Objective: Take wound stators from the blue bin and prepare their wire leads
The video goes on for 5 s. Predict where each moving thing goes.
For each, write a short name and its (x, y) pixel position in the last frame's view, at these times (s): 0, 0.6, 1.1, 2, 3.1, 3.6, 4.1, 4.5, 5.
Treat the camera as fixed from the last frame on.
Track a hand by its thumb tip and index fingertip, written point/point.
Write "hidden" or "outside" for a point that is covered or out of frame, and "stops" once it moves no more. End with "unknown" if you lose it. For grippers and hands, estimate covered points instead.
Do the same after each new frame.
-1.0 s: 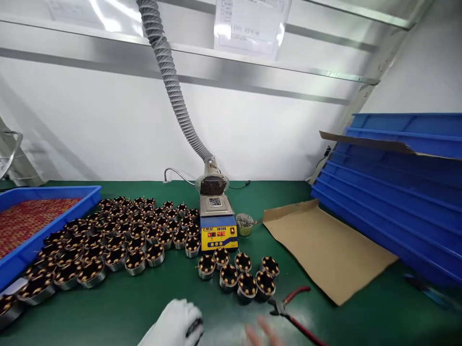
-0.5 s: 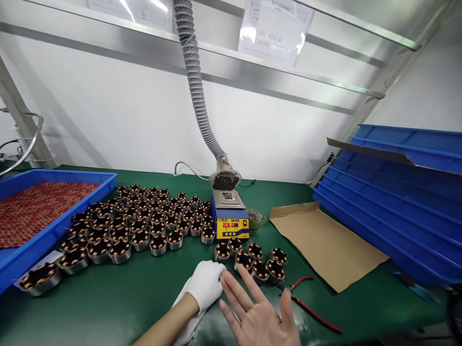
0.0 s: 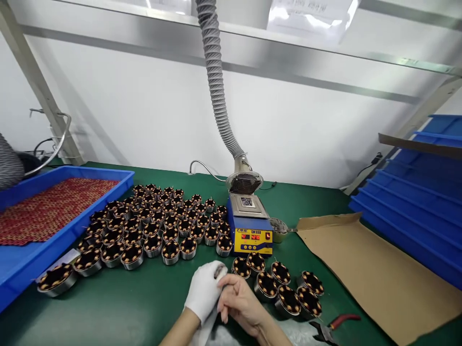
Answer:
copper-wound stator: (241, 268) (241, 268) (241, 268) (241, 268) (241, 268) (241, 268) (241, 268) (235, 273) (244, 293)
left hand: (220, 263)/(220, 266) (213, 242)/(211, 243) (215, 243)/(214, 246) (212, 302)/(217, 293) (247, 288)/(249, 290) unknown
right hand: (221, 295)/(218, 287) (221, 288)/(217, 289) (217, 306)/(216, 297) (227, 283)/(222, 278) (244, 268)/(232, 274) (267, 242)/(254, 244) (296, 246)/(283, 257) (281, 286)/(275, 300) (271, 290)/(266, 285)

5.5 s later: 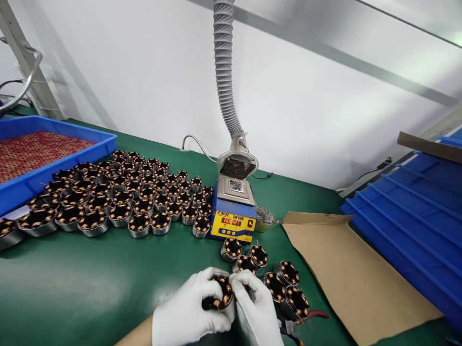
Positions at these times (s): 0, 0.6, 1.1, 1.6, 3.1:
copper-wound stator: (219, 295) (208, 278) (213, 269) (211, 272) (210, 274)
left hand: (230, 326)/(224, 319) (214, 291)/(217, 267) (201, 243)/(206, 250) (205, 247)/(206, 253) (211, 255)/(210, 242)
right hand: (231, 277)/(227, 287) (218, 269)/(203, 265) (220, 263)/(206, 258) (217, 261)/(201, 264) (194, 288)/(207, 268)

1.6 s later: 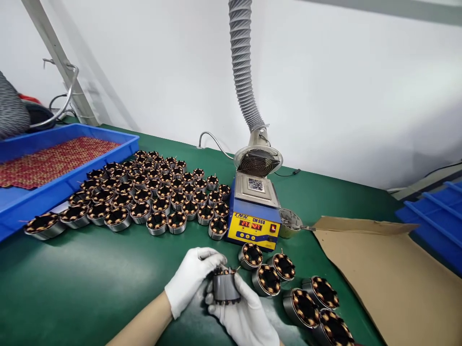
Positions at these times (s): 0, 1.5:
left hand: (220, 252)/(222, 258) (226, 263)/(226, 246)
right hand: (234, 271)/(216, 272) (209, 295)/(224, 274)

